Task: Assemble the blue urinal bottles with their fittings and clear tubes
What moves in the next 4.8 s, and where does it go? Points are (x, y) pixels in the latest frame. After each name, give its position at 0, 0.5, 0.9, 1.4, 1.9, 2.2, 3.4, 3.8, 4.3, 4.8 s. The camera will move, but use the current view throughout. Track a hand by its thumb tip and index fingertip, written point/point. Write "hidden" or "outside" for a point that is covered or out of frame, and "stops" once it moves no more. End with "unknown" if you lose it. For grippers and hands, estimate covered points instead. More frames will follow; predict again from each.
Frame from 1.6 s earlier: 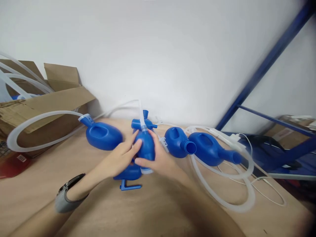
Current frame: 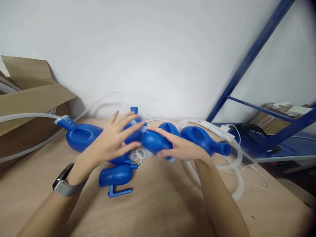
blue urinal receiver with handle: (156, 144) (158, 150) (157, 142) (141, 130) (152, 139) (147, 131) (138, 132) (135, 136) (116, 139) (117, 148)
clear tube with connector: (106, 96) (91, 101) (98, 105) (95, 115) stops
translucent lid with strap: (171, 159) (168, 149) (166, 140) (164, 128) (176, 134) (170, 122) (160, 136) (148, 166) stops
white plastic ring: hidden hidden hidden hidden hidden hidden (153, 130) (150, 135) (157, 143) hidden
left hand: (142, 140)/(143, 123) (144, 144)/(131, 144) (125, 155)/(131, 133) (141, 140)/(137, 117) (154, 152)/(149, 127) (150, 142)/(145, 121) (135, 141)/(139, 126) (134, 145)/(137, 128) (113, 147)/(118, 131) (119, 156)/(122, 138)
right hand: (156, 157)/(146, 129) (152, 160)/(147, 138) (151, 155)/(151, 131) (150, 135)/(158, 110) (170, 129)/(161, 127) (162, 122)/(159, 112) (159, 123)/(157, 125) (147, 128)/(144, 129) (148, 134)/(148, 141) (133, 157)/(131, 137)

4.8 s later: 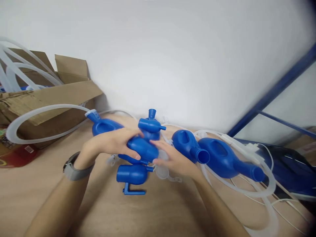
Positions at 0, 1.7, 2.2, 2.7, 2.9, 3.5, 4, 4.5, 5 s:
blue urinal receiver with handle: (142, 149) (89, 162) stops
blue urinal receiver with handle: (133, 174) (133, 174) (133, 174) (133, 174) (133, 174) (133, 174) (133, 174) (144, 180) (139, 176)
large blue urinal bottle: (106, 128) (112, 134) (113, 135) (115, 135) (114, 135) (113, 137) (115, 134) stops
clear tube with cap fitting: (30, 115) (42, 117) (32, 104) (48, 174) stops
white plastic ring: hidden hidden hidden hidden hidden hidden (145, 142) (169, 167) (173, 175)
left hand: (139, 156)/(142, 139) (89, 99)/(100, 106) (104, 106)/(98, 95) (105, 110)/(94, 115) (103, 112)/(94, 119) (105, 103)/(99, 112) (147, 146)/(144, 149) (149, 177)/(153, 163) (131, 181)/(133, 162)
right hand: (151, 160)/(150, 139) (115, 128)/(115, 125) (117, 129)/(115, 126) (116, 129)/(116, 125) (116, 130)/(115, 125) (116, 130)/(116, 127) (147, 144)/(141, 132) (169, 173)/(168, 169) (167, 181)/(168, 172)

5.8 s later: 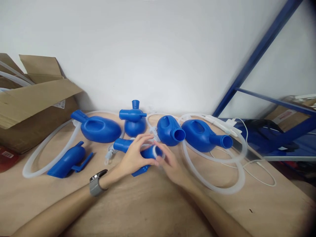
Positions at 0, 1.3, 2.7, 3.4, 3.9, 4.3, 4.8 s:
blue urinal receiver with handle: (147, 154) (143, 164) (127, 151) stops
blue urinal receiver with handle: (122, 145) (122, 145) (133, 147) (126, 124) (139, 131) (137, 131) (135, 140)
white plastic ring: (152, 142) (152, 142) (153, 138) (170, 130) (165, 134) (154, 132) (157, 140)
white plastic ring: (155, 152) (157, 159) (140, 158) stops
left hand: (160, 164)/(155, 137) (142, 178)/(144, 154) (128, 149)/(136, 137) (128, 127)/(130, 103) (142, 130)/(141, 115) (137, 116)/(136, 112) (141, 122)/(142, 120)
right hand: (155, 155)/(151, 141) (158, 163)/(151, 151) (150, 141)/(150, 144) (166, 125)/(166, 123) (167, 120)/(155, 124) (148, 127)/(147, 133) (148, 138)/(148, 138)

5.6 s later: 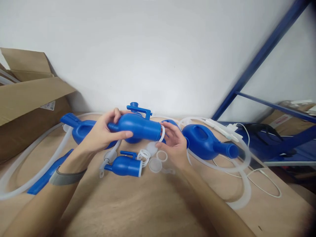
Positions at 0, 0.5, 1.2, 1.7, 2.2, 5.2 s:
blue urinal receiver with handle: (137, 127) (146, 138) (152, 143) (154, 142) (148, 169) (127, 165)
translucent lid with strap: (156, 165) (156, 165) (156, 165) (156, 165) hidden (149, 156)
white plastic ring: (162, 134) (173, 142) (179, 145) (176, 139) (171, 160) (146, 158)
left hand: (134, 133)/(115, 124) (144, 150)/(143, 121) (155, 154)/(155, 127) (154, 157)/(162, 134) (142, 194)/(143, 152) (127, 175)/(128, 150)
right hand: (154, 145)/(163, 124) (156, 158)/(163, 128) (154, 156)/(167, 122) (160, 144)/(163, 116) (156, 174)/(162, 142) (158, 140)/(149, 128)

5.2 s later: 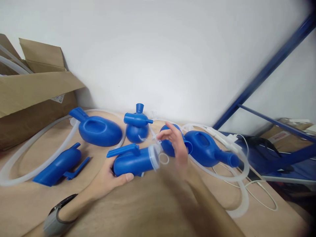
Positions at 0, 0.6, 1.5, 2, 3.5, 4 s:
blue urinal receiver with handle: (60, 166) (60, 166) (60, 166) (60, 166) (65, 163) (80, 148)
blue urinal receiver with handle: (133, 163) (135, 168) (136, 163) (133, 163) (189, 188) (198, 186)
translucent lid with strap: (156, 156) hidden hidden hidden hidden (217, 199)
left hand: (134, 172)/(134, 148) (137, 176)/(137, 155) (139, 167)/(135, 160) (138, 166)/(135, 153) (74, 164)/(69, 149) (72, 141)/(64, 121)
right hand: (167, 141)/(157, 129) (147, 147)/(142, 136) (149, 152)/(143, 151) (145, 159)/(135, 141) (182, 172)/(178, 167) (146, 159)/(139, 151)

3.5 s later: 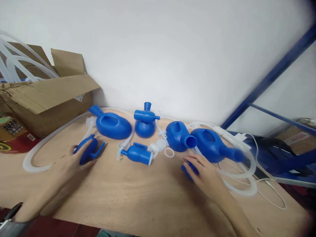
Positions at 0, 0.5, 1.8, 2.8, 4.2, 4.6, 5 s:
blue urinal receiver with handle: (87, 150) (105, 133) (158, 119) (165, 128) (145, 142) (139, 137) (139, 137)
blue urinal receiver with handle: (191, 170) (200, 174) stops
white plastic ring: (169, 153) (169, 153) (169, 153) hidden (187, 144) (192, 141) (190, 140)
white plastic ring: (154, 149) (154, 149) (180, 122) (186, 131) (155, 141) hidden hidden
left hand: (94, 152)/(89, 140) (100, 128)/(91, 114) (161, 136)/(156, 105) (164, 143)/(161, 120) (148, 138)/(140, 138) (170, 141)/(171, 133) (181, 145)/(188, 133)
right hand: (186, 163)/(183, 159) (153, 151)/(147, 144) (170, 131)/(174, 111) (163, 137)/(174, 119) (189, 153)/(187, 153) (191, 148)/(190, 148) (192, 147)/(187, 135)

